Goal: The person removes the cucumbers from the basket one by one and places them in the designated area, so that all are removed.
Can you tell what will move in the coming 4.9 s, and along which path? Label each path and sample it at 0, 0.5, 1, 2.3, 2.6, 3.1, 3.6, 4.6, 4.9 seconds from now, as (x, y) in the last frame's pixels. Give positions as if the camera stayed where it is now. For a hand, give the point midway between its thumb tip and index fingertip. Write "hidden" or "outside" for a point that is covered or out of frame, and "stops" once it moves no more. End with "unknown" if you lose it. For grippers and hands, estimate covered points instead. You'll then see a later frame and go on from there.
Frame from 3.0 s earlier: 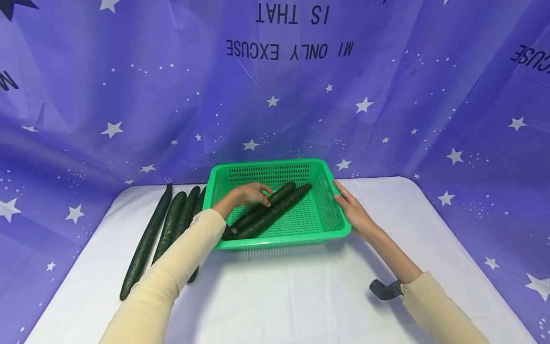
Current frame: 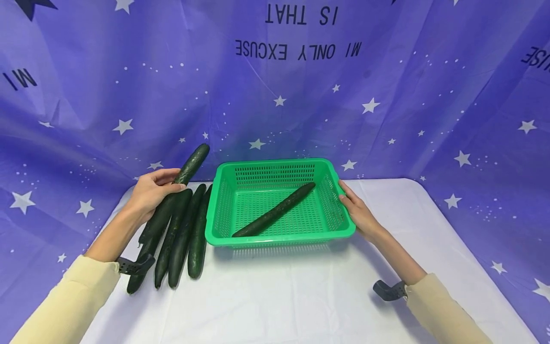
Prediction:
dark green cucumber: (175, 190) (143, 216) (142, 228) (146, 230) stops
left hand: (181, 179) (148, 199) (145, 214) (148, 205) (165, 185) (230, 174) (273, 178) (286, 203) (285, 204)

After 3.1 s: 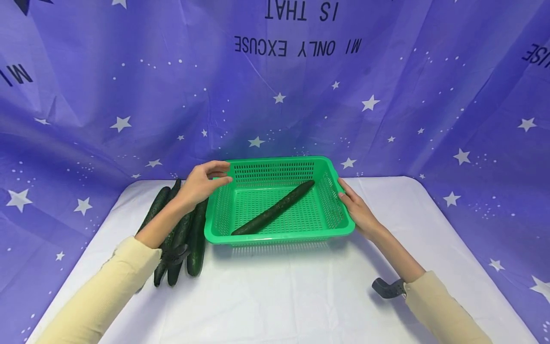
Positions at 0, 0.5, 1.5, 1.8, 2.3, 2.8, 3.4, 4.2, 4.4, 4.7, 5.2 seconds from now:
long dark green cucumber: (276, 209) (276, 209) (277, 210) (277, 210) (274, 199) (265, 185) (238, 172) (149, 207) (134, 216) (126, 227) (129, 234)
left hand: (229, 172) (272, 176) (285, 201) (284, 202) (282, 193) (276, 174) (246, 160) (156, 188) (142, 195) (131, 205) (133, 217)

